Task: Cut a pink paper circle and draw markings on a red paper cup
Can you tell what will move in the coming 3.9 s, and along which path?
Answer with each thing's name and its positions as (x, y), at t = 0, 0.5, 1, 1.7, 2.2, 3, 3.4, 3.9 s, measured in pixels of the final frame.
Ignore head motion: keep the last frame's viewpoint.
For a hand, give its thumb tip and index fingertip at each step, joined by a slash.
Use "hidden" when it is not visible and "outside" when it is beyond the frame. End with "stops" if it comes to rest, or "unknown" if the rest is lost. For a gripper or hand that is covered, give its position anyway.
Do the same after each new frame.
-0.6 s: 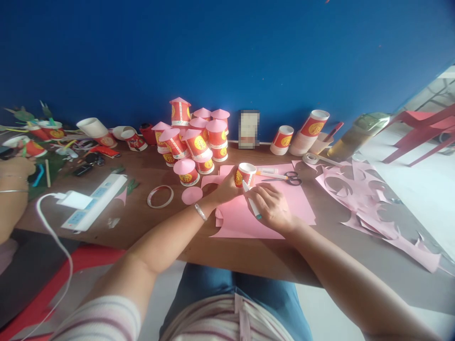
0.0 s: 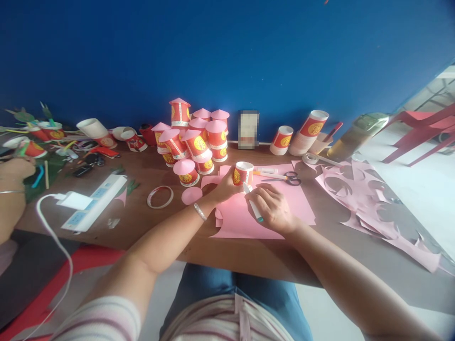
white craft knife with teal end: (254, 206) (262, 197) (261, 200) (261, 197) (261, 197) (265, 195) (264, 192) (265, 189)
left hand: (253, 186)/(246, 174) (250, 182)/(246, 177) stops
right hand: (252, 198)/(244, 201) (262, 191)/(249, 185) (253, 195)/(245, 185) (255, 191)/(246, 183) (252, 192)/(246, 182) (254, 190)/(251, 180) (255, 188)/(249, 178) (259, 184)/(253, 181)

